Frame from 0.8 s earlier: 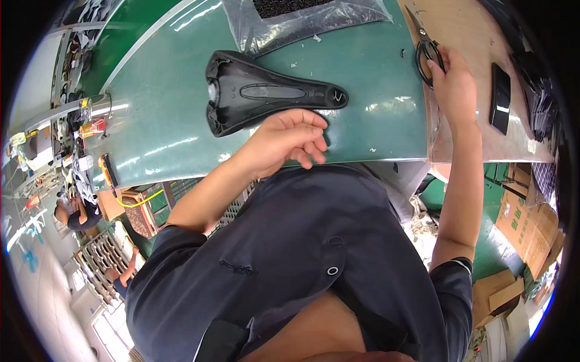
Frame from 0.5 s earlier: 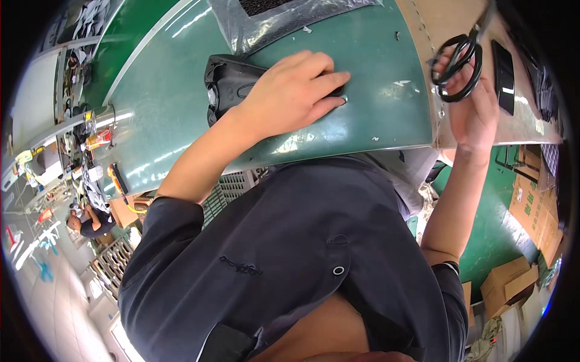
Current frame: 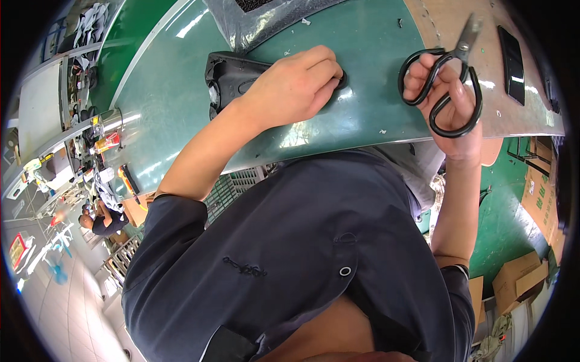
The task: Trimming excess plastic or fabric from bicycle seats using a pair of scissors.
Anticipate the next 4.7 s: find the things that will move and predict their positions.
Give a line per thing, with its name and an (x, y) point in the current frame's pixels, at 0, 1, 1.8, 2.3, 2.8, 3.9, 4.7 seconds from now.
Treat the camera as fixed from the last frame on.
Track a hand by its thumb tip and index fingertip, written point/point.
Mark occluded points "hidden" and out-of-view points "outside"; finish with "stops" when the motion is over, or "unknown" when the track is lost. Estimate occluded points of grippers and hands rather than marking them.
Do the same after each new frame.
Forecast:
black-handled scissors: (451, 72) (400, 79) (437, 86) (393, 87) (389, 82) (401, 82) (411, 78)
black bicycle seat: (245, 81) (228, 94) (236, 86) (246, 79) (248, 81) (227, 111) (238, 113)
left hand: (334, 86)/(338, 77) (330, 84)/(332, 76) (330, 85)/(334, 75) (323, 74)/(324, 73) (323, 67)/(321, 66) (332, 67)/(328, 65) (330, 64)/(326, 66)
right hand: (445, 77)/(424, 66) (417, 89)/(422, 74) (448, 97)/(455, 80) (413, 99)/(418, 78) (412, 94)/(418, 78) (411, 95)/(419, 73) (417, 92)/(432, 80)

